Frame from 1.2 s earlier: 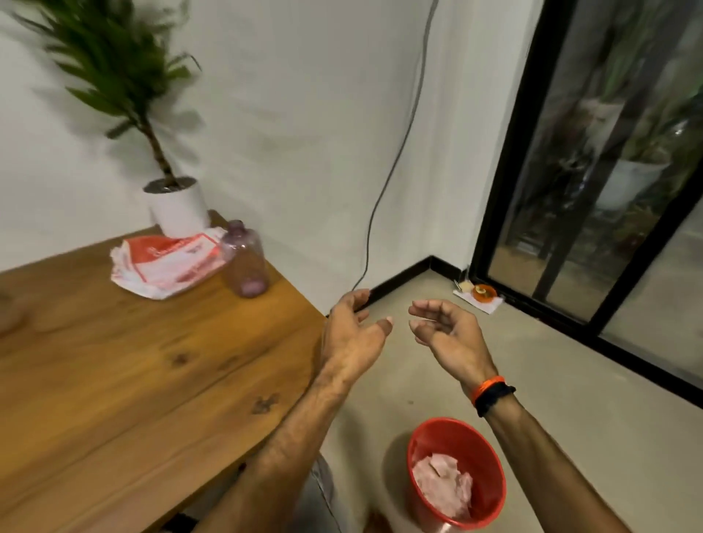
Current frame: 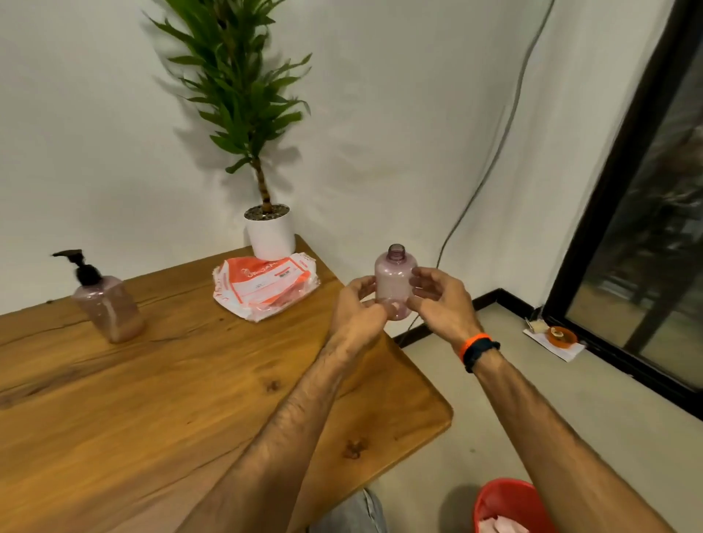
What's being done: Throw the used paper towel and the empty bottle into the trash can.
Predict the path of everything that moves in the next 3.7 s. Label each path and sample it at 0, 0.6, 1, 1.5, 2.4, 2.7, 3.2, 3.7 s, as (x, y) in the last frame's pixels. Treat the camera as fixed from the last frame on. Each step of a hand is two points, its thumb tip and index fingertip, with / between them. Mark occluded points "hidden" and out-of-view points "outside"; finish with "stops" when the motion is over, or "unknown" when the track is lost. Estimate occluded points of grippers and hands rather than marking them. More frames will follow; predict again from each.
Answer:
empty translucent purple bottle without cap: (395, 284) (571, 446) outside outside outside hidden hidden hidden
left hand: (407, 306)/(375, 277) (603, 477)/(568, 438) outside outside/(522, 511) (442, 340)/(413, 308) (278, 325)/(250, 298) (91, 350)/(58, 341) (99, 324)/(67, 307)
right hand: (403, 299)/(411, 270) (591, 468)/(599, 441) outside/(558, 528) outside/(572, 532) (467, 357)/(469, 329) (324, 325)/(326, 296) (161, 333)/(163, 309) (106, 327)/(118, 288)

